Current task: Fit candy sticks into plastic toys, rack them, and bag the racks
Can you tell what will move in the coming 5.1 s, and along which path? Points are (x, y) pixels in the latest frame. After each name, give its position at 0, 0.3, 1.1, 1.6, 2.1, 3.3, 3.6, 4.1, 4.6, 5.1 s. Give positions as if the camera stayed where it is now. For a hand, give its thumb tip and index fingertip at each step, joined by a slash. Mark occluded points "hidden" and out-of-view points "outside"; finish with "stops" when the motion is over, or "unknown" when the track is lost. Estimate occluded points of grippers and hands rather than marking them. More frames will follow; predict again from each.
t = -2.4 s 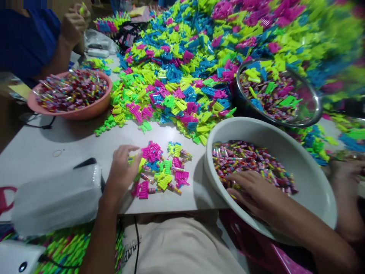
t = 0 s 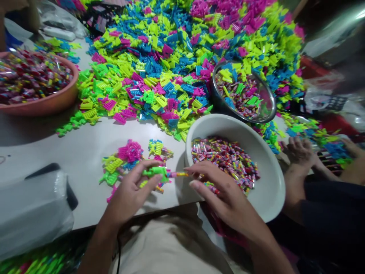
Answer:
green plastic toy: (157, 174) hidden hidden (146, 150) stops
blue plastic toy: hidden hidden (176, 123) (170, 165) (168, 175) hidden hidden hidden (150, 165) (150, 165)
green plastic toy: hidden hidden hidden hidden hidden hidden hidden (165, 149) (176, 183) (179, 186)
wrapped candy stick: hidden hidden hidden (204, 177) (186, 171) hidden hidden hidden hidden hidden
wrapped candy stick: hidden hidden hidden hidden hidden hidden hidden (205, 156) (193, 179) (197, 184)
left hand: (160, 174)/(158, 164) (162, 135)/(163, 134) (180, 126)/(176, 122) (179, 169)/(169, 158) (174, 177)/(173, 164) (176, 134)/(175, 131) (178, 136)/(175, 134) (169, 151)/(163, 143) (183, 182)/(176, 175) (185, 186)/(179, 178)
right hand: (195, 179)/(187, 172) (210, 178)/(206, 173) (223, 168)/(217, 170) (209, 180)/(204, 174) (186, 178)/(183, 169) (201, 171)/(201, 165) (202, 166)/(201, 167) (210, 161)/(204, 157) (198, 174)/(191, 176) (204, 176)/(197, 179)

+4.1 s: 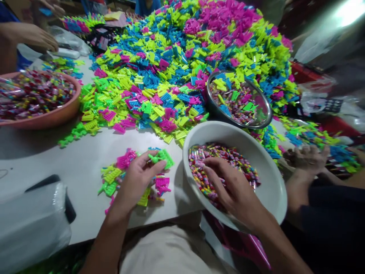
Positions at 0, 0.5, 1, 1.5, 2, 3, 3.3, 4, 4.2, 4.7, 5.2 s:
green plastic toy: (161, 158) (171, 194) (174, 197) (175, 199) (175, 202) (171, 203) (165, 195) (162, 189) (161, 189) (163, 192) (163, 193)
wrapped candy stick: (200, 164) (188, 189) (192, 194) (192, 199) (192, 200) (190, 208) (187, 203) (182, 193) stops
left hand: (165, 161)/(161, 152) (177, 193)/(172, 185) (179, 196)/(175, 189) (183, 198)/(180, 195) (182, 203)/(177, 199) (168, 199)/(175, 192) (172, 202)/(171, 205) (167, 192)/(165, 180) (167, 191)/(166, 179) (167, 194)/(171, 188) (168, 195)/(171, 188)
right hand: (205, 170)/(200, 166) (192, 184)/(186, 186) (197, 186)/(191, 189) (195, 193)/(189, 198) (189, 204)/(187, 201) (182, 213)/(183, 213) (189, 209)/(176, 205) (180, 200)/(173, 187) (180, 200)/(172, 186) (178, 199)/(170, 192) (177, 200)/(169, 193)

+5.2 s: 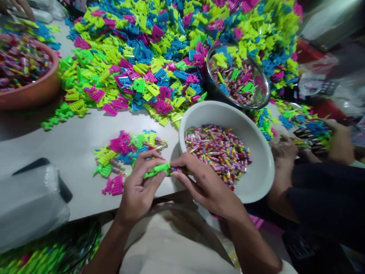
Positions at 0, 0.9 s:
wrapped candy stick: (178, 170) (172, 175)
left hand: (164, 172)/(166, 165) (156, 182)/(163, 175)

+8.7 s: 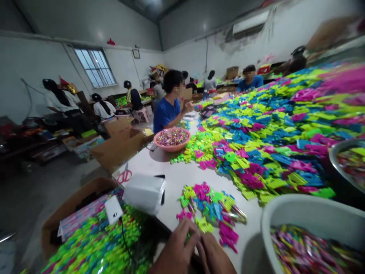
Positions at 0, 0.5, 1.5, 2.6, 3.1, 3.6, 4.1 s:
green plastic toy: hidden (198, 230) (194, 223) (201, 237) (195, 258) (197, 252) (195, 249)
wrapped candy stick: hidden (207, 234) (208, 234) (217, 251) (210, 272) (207, 262) (204, 256)
left hand: (197, 228)/(198, 233) (188, 224)/(200, 232) (199, 225)/(200, 223) (208, 241)/(207, 239) (204, 262)/(201, 262) (200, 260)/(203, 254) (192, 250)/(197, 249)
right hand: (197, 239)/(187, 229) (203, 238)/(197, 223) (197, 234)/(199, 234) (205, 251)/(214, 254) (197, 272)/outside (204, 264)/(205, 266) (207, 261)/(204, 258)

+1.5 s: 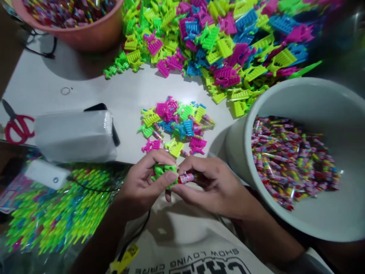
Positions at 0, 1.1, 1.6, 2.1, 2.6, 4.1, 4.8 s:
green plastic toy: (165, 174) (176, 178) (170, 184) (171, 180) (169, 178) (176, 174) (175, 170)
wrapped candy stick: (187, 178) (197, 185) (185, 188) (182, 183) (178, 179) (186, 176) hidden
left hand: (173, 174)/(173, 170) (186, 179)/(184, 176) (179, 183)/(175, 183) (175, 184)/(178, 181) (165, 179)/(171, 178) (172, 175)/(177, 175) (171, 172)/(174, 171)
right hand: (172, 186)/(175, 184) (183, 191)/(195, 191) (174, 196)/(183, 194) (180, 188)/(180, 185) (182, 184)/(178, 178) (195, 180)/(192, 183) (189, 175)/(187, 173)

